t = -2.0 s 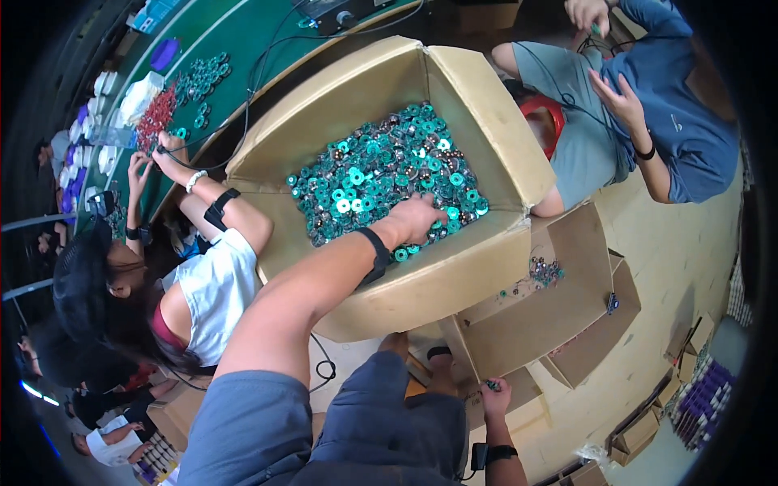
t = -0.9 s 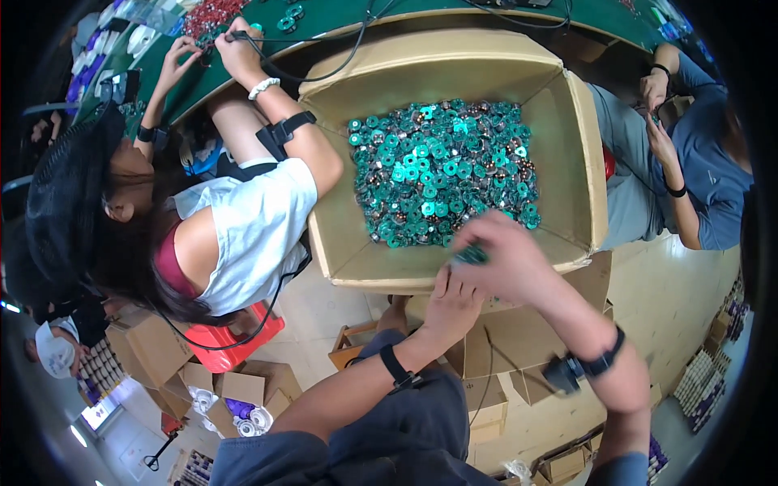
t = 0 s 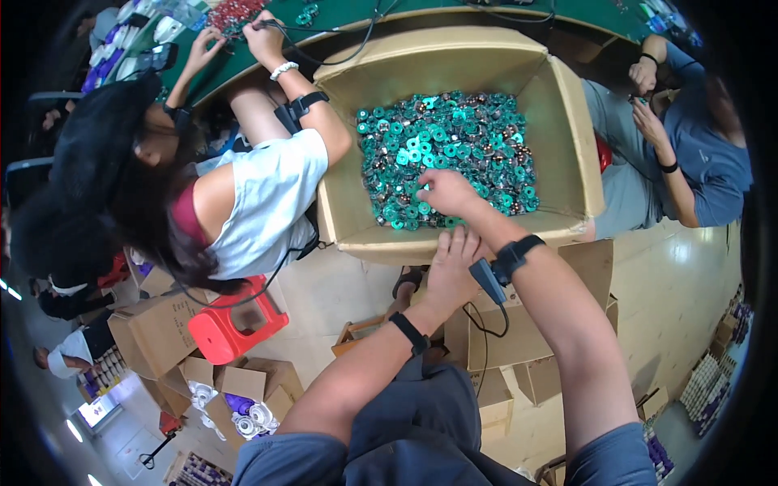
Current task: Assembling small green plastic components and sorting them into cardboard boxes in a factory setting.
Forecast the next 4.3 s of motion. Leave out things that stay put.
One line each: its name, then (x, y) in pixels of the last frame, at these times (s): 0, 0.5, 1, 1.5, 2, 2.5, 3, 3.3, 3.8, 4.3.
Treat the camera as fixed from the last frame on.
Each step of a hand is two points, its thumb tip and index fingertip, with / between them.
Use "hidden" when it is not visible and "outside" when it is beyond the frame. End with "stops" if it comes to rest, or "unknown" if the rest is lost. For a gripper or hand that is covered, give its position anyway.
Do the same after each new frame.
left hand: (479, 266)/(481, 233) (385, 388)/(381, 377) (377, 430)/(377, 433) (383, 442)/(385, 446) (383, 431)/(381, 429) (375, 425)/(371, 422) (369, 414)/(368, 411) (375, 421)/(374, 416) (369, 416)/(369, 414) (382, 399)/(380, 395)
right hand: (423, 200)/(425, 189) (523, 356)/(522, 355) (516, 357)/(517, 355) (486, 361)/(488, 359) (528, 368)/(530, 366) (547, 381)/(548, 379) (554, 389)/(555, 388) (546, 392)/(547, 391) (539, 420)/(540, 420) (527, 432)/(527, 433)

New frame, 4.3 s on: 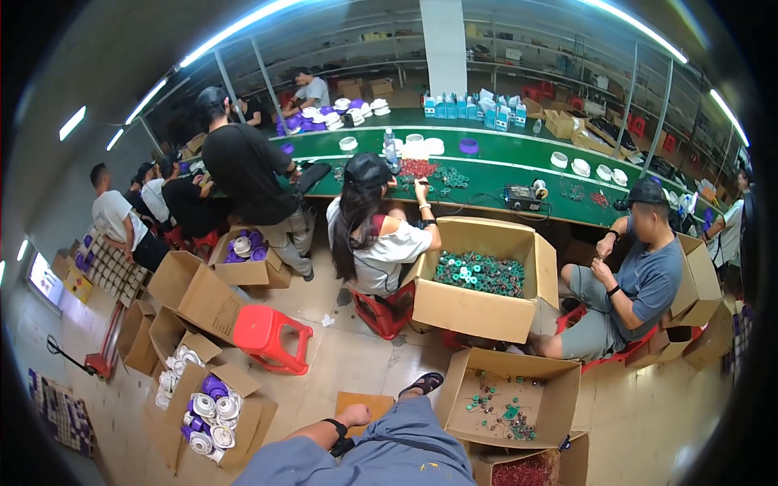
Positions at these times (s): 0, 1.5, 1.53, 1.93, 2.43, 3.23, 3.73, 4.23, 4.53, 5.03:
left hand: (369, 417)/(367, 418) (402, 356)/(403, 356) (403, 357)/(404, 357) (400, 384)/(402, 382) (394, 384)/(397, 378) (423, 376)/(422, 371) (434, 356)/(419, 354) (428, 361)/(412, 367) (443, 388)/(440, 382) (494, 396)/(497, 387)
right hand: outside (443, 476)/(442, 482) (441, 479)/(440, 485) outside outside outside/(369, 485) (370, 478)/(372, 476) (370, 468)/(368, 468) (373, 471)/(372, 470) (461, 445)/(464, 447)

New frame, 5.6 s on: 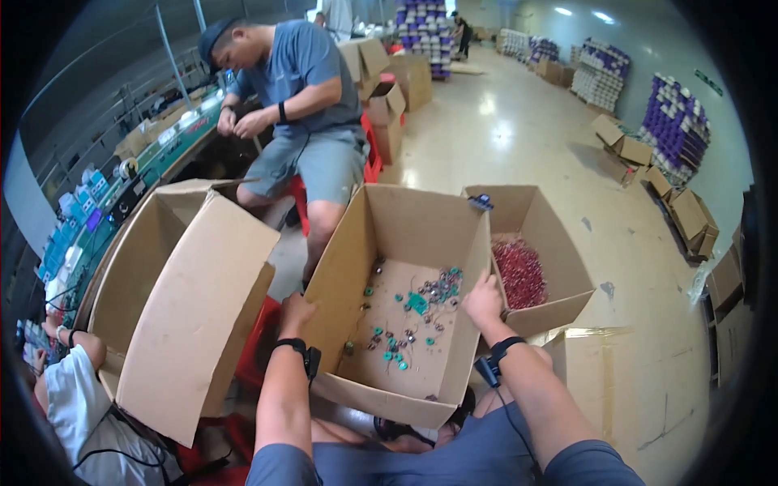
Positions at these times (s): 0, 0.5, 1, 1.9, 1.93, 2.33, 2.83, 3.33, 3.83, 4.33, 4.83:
left hand: (318, 301)/(301, 295) (318, 307)/(307, 308) (311, 305)/(302, 306) (312, 303)/(303, 305) (310, 303)/(302, 305) (307, 306)/(300, 306) (315, 308)/(309, 307) (319, 311)/(314, 310) (315, 315)/(307, 314) (312, 310)/(306, 303) (380, 288)/(394, 287)
right hand: (470, 298)/(486, 271) (490, 295)/(493, 271) (482, 294)/(484, 286) (479, 295)/(483, 291) (478, 295)/(482, 291) (469, 295)/(472, 292) (403, 325)/(407, 315) (400, 362)/(392, 351) (383, 356)/(385, 356) (387, 297)/(385, 307) (398, 254)/(381, 262)

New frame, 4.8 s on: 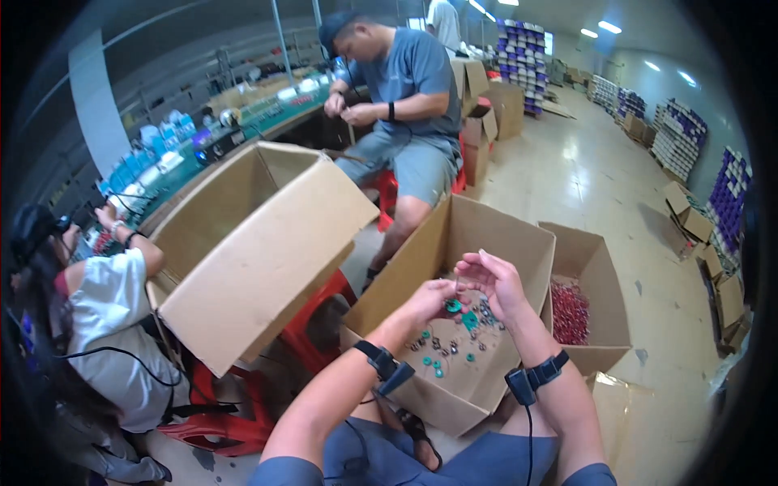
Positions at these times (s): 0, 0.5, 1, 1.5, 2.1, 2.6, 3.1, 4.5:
round green component: (453, 305) (446, 281) (456, 281) (459, 281) (458, 278) (458, 276) (458, 280) (444, 275)
left hand: (456, 283)/(467, 287) (449, 276)/(452, 273) (452, 280)/(455, 274) (452, 274)/(456, 274) (451, 275)/(453, 270) (454, 273)/(455, 269) (455, 278)/(452, 270) (439, 273)/(431, 261)
right hand: (485, 253)/(468, 257) (459, 276)/(453, 267) (460, 279)/(462, 276) (464, 268)/(464, 266) (464, 269)/(464, 265) (464, 271)/(466, 264) (466, 270)/(470, 262) (452, 265)/(456, 262)

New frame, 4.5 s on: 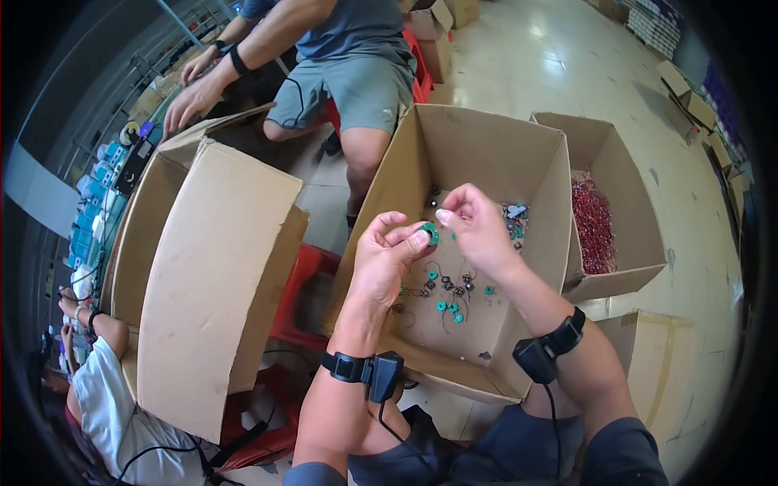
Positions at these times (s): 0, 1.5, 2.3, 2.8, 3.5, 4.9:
round green component: (428, 234) (431, 232) (432, 245) (431, 236) (425, 231) (401, 240)
left hand: (420, 235)/(405, 217) (416, 237)/(393, 226) (420, 245)/(396, 237) (417, 237)/(391, 234) (418, 236)/(391, 233) (373, 236)/(366, 241)
right hand: (436, 216)/(442, 210) (432, 216)/(442, 213) (430, 221)/(440, 216) (427, 223)/(436, 218) (431, 218)/(440, 216) (475, 198)/(488, 194)

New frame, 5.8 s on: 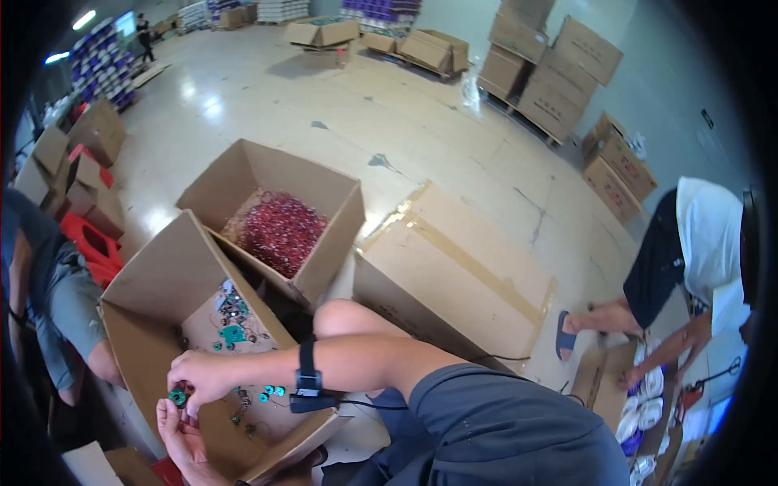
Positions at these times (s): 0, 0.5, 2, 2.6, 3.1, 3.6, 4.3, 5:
round green component: (177, 397) (170, 357) hidden (390, 235) stops
round green component: hidden hidden hidden hidden hidden (149, 410) (176, 394) (174, 384)
left hand: (168, 401)/(168, 400) (166, 391)/(171, 380) (142, 392)/(158, 391) (136, 432)/(145, 428) (139, 442)/(146, 438) (149, 420)/(154, 416) (172, 398)/(173, 390) (168, 388)/(166, 376)
right hand: (195, 414)/(177, 387) (183, 372)/(176, 350) (193, 389)/(186, 370) (293, 388)/(289, 385) (287, 387)/(282, 389) (198, 408)/(181, 406) (180, 398)/(169, 392) (170, 371)/(175, 371)

